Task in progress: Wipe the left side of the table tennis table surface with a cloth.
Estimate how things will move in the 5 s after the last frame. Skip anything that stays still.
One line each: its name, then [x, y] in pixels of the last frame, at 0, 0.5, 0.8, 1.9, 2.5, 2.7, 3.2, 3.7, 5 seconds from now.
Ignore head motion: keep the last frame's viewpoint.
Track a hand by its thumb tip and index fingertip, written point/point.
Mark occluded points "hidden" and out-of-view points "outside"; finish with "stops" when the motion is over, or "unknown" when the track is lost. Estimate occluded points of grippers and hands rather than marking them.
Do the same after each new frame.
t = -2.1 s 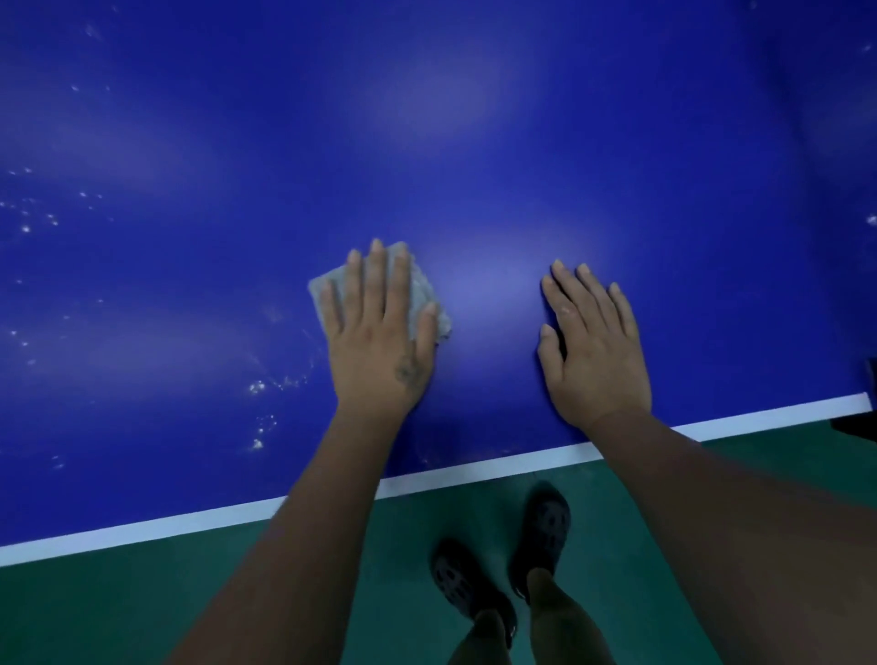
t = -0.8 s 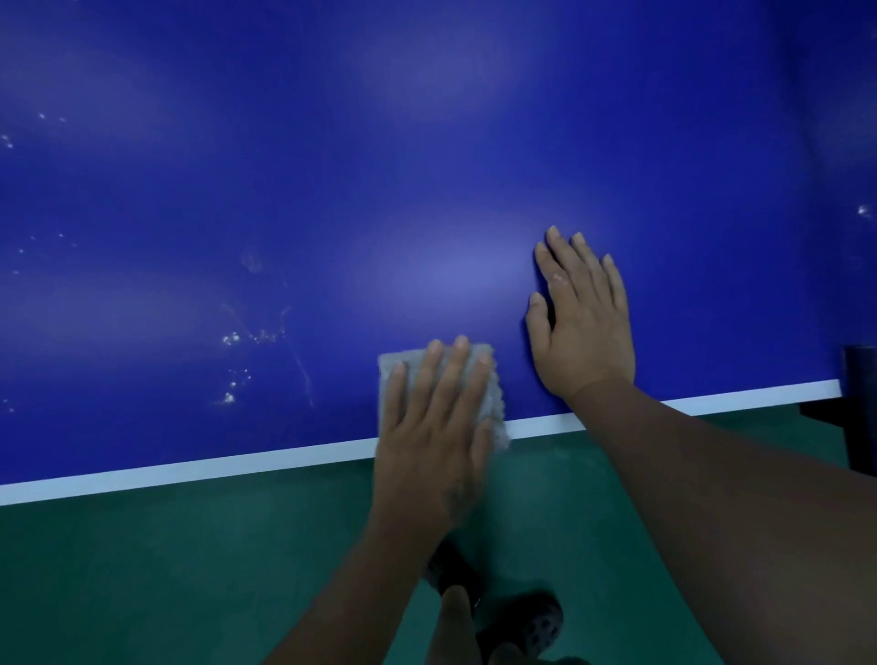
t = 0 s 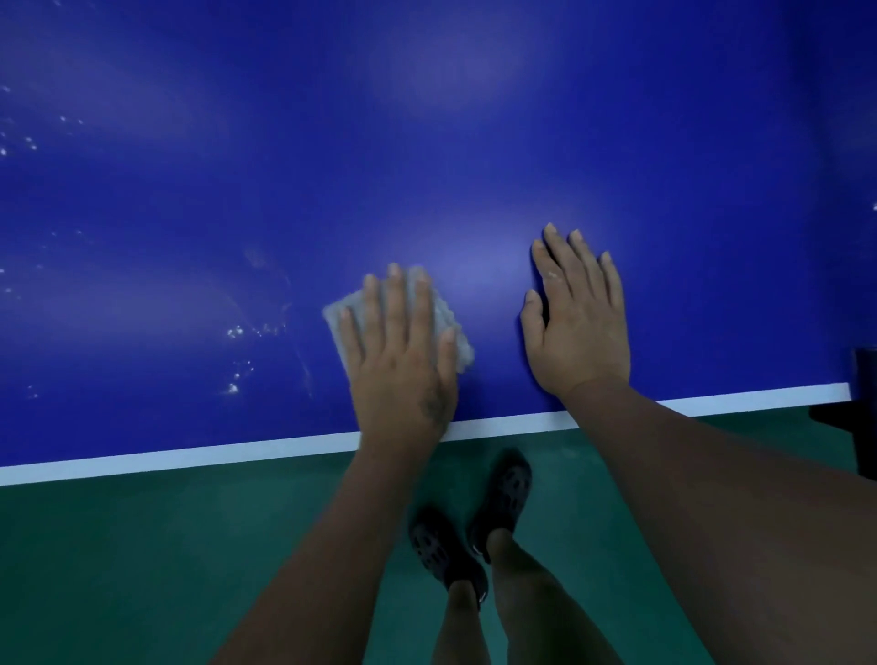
light blue folded cloth: [397, 332] [387, 324] [413, 369] [317, 346] [209, 261] [216, 388] [291, 405] [281, 351] [281, 241]
left hand: [436, 331]/[408, 279] [426, 319]/[393, 269] [455, 374]/[436, 317] [363, 356]/[341, 297] [252, 259]/[217, 209] [261, 382]/[217, 336] [333, 394]/[288, 348] [316, 332]/[265, 296] [310, 230]/[286, 187]
right hand: [540, 289]/[548, 240] [540, 290]/[549, 240] [500, 297]/[514, 254] [449, 301]/[480, 252] stops

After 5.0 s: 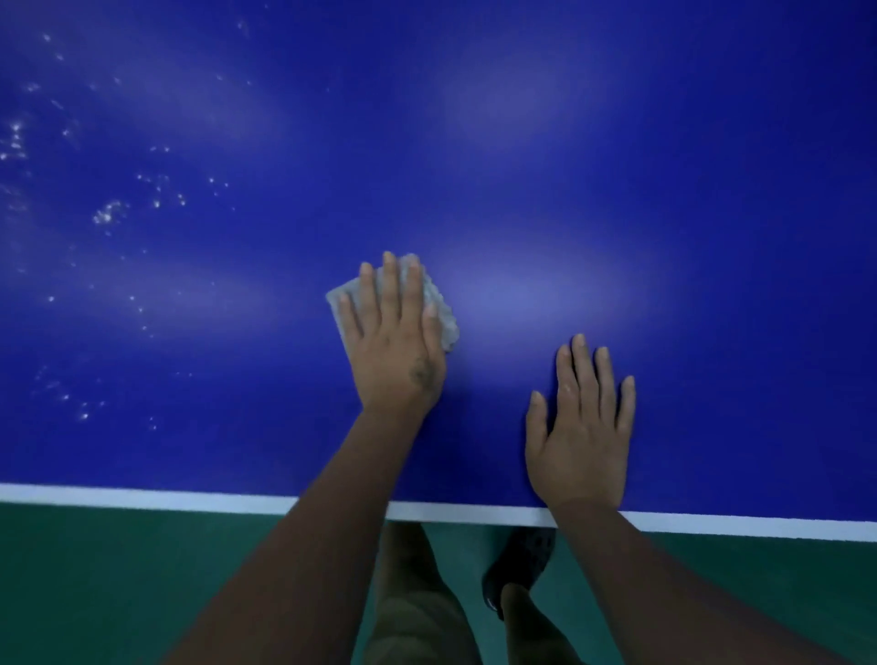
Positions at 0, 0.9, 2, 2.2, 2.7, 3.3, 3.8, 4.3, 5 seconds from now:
light blue folded cloth: [393, 314] [358, 159] [308, 80] [342, 146] [363, 102] [254, 129] [268, 102] [350, 154] [313, 220]
left hand: [421, 309]/[403, 265] [384, 164]/[390, 116] [339, 77]/[325, 32] [379, 149]/[372, 99] [395, 108]/[393, 57] [291, 133]/[261, 87] [302, 99]/[276, 60] [386, 156]/[373, 107] [351, 227]/[340, 174]
right hand: [545, 394]/[579, 350] [446, 136]/[488, 113] [447, 134]/[487, 111] [448, 136]/[488, 112] [448, 134]/[488, 111] [448, 134]/[488, 111] [446, 135]/[488, 112] [433, 142]/[473, 117] [413, 238]/[439, 201]

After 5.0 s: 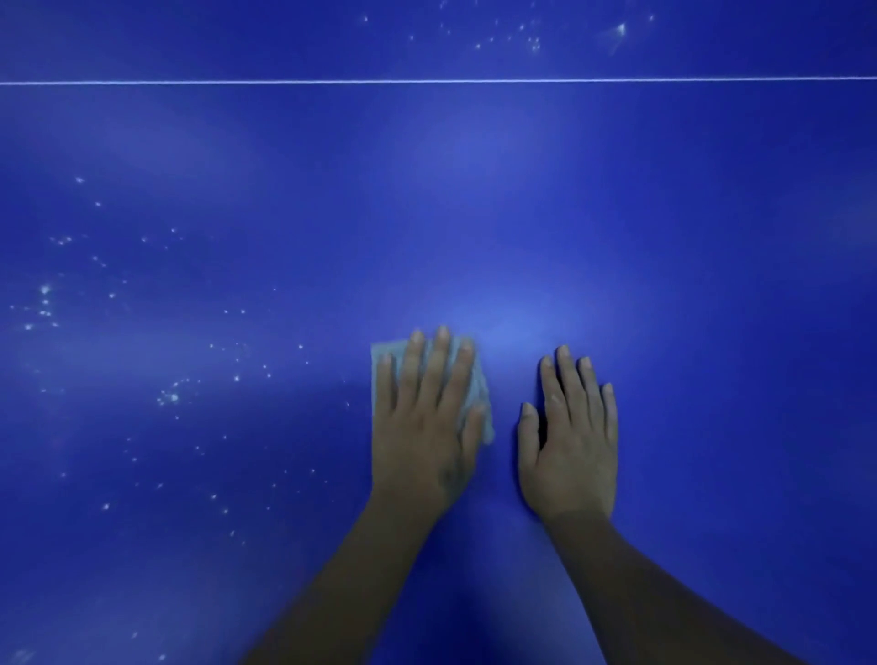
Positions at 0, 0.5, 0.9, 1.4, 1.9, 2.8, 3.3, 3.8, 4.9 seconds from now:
light blue folded cloth: [430, 395] [287, 230] [290, 423] [270, 409] [342, 537] [462, 459] [437, 547] [346, 442] [398, 554]
left hand: [473, 400]/[458, 343] [322, 224]/[295, 184] [335, 413]/[293, 368] [315, 392]/[267, 354] [391, 542]/[370, 480] [509, 464]/[485, 404] [471, 546]/[455, 486] [379, 440]/[358, 389] [440, 556]/[413, 498]
right hand: [537, 404]/[558, 360] [538, 406]/[557, 361] [538, 406]/[558, 362] [537, 405]/[558, 360] [536, 409]/[558, 366] [568, 503]/[577, 451] [561, 508]/[576, 451] [557, 510]/[575, 455] [534, 599]/[567, 546]

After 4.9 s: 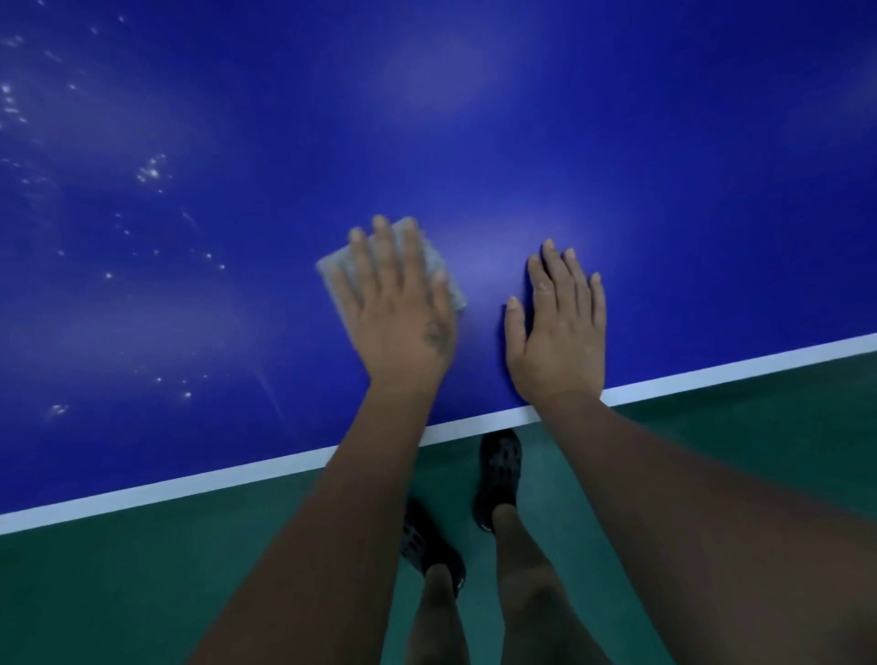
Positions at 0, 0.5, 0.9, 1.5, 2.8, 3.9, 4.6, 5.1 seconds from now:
light blue folded cloth: [391, 281] [320, 377] [436, 276] [395, 373] [302, 421] [210, 372] [282, 257] [200, 367]
left hand: [429, 273]/[397, 228] [353, 372]/[326, 321] [477, 270]/[454, 223] [432, 370]/[405, 320] [339, 411]/[312, 361] [249, 362]/[216, 316] [318, 251]/[301, 202] [237, 358]/[209, 310]
right hand: [520, 297]/[547, 257] [522, 300]/[546, 257] [573, 299]/[577, 260] [606, 279]/[637, 241] [391, 300]/[406, 251] stops

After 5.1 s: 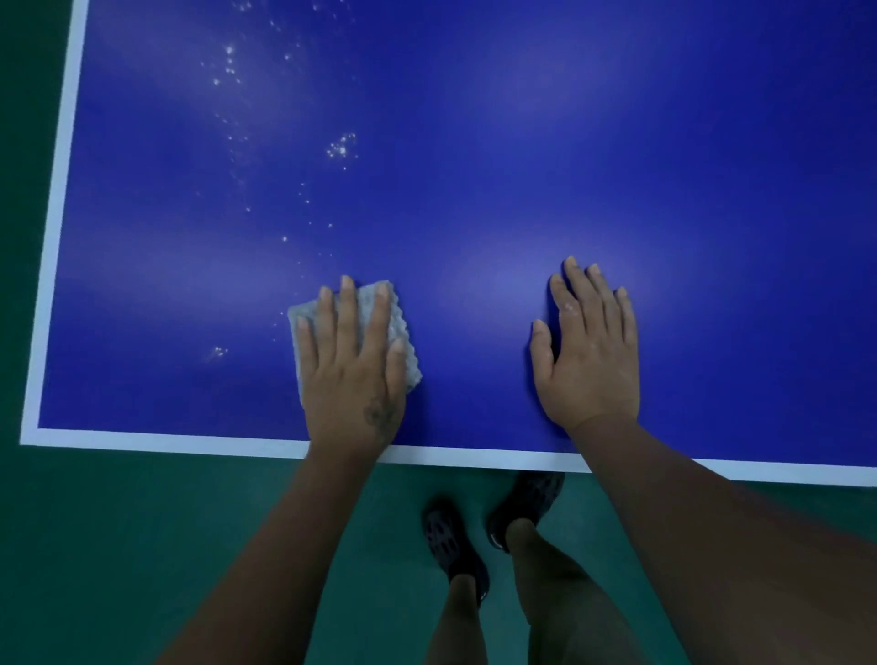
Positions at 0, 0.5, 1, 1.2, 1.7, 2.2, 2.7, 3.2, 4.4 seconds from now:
light blue folded cloth: [354, 343] [422, 287] [429, 326] [435, 205] [431, 11] outside [347, 71] [360, 26] [251, 84]
left hand: [387, 342]/[371, 291] [455, 287]/[446, 238] [474, 336]/[470, 281] [478, 219]/[484, 167] [467, 11]/outside outside [380, 74]/[384, 28] [400, 33]/outside [286, 84]/[259, 48]
right hand: [548, 317]/[568, 273] [550, 317]/[571, 273] [541, 294]/[556, 254] [515, 219]/[531, 180] [463, 77]/[499, 42] stops

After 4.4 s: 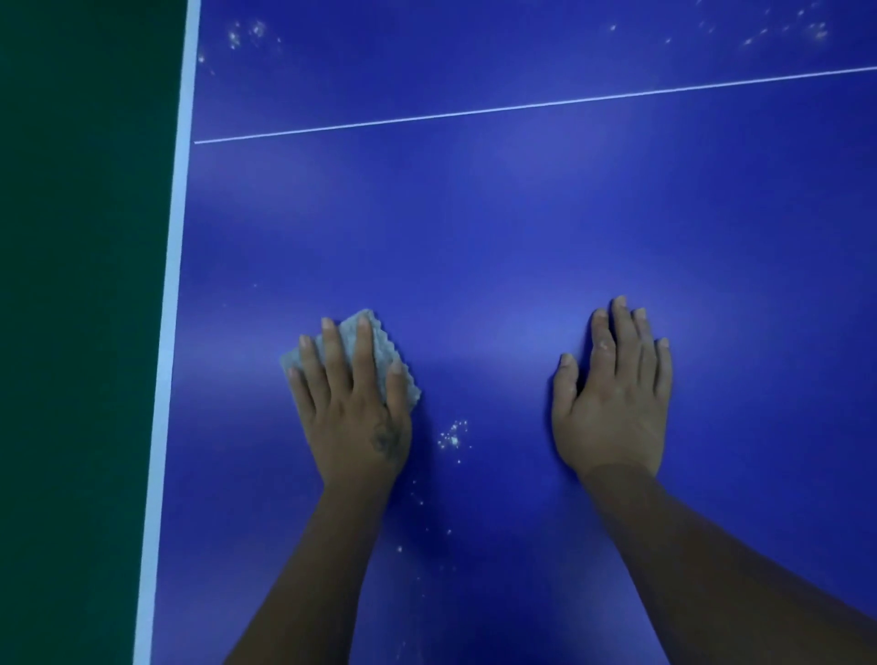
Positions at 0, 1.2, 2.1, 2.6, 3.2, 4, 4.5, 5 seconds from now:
light blue folded cloth: [351, 374] [454, 414] [314, 508] [393, 431] [417, 538] [279, 578] [282, 609] [376, 599]
left hand: [388, 370]/[355, 330] [495, 423]/[492, 367] [350, 505]/[321, 457] [433, 428]/[407, 375] [460, 549]/[441, 488] [319, 570]/[281, 520] [321, 598]/[282, 549] [418, 589]/[378, 532]
right hand: [579, 355]/[619, 312] [574, 479]/[603, 426] [577, 481]/[604, 427] [575, 482]/[602, 428] [568, 606]/[602, 543] [570, 608]/[605, 544] [565, 608]/[602, 544] outside/[607, 615]

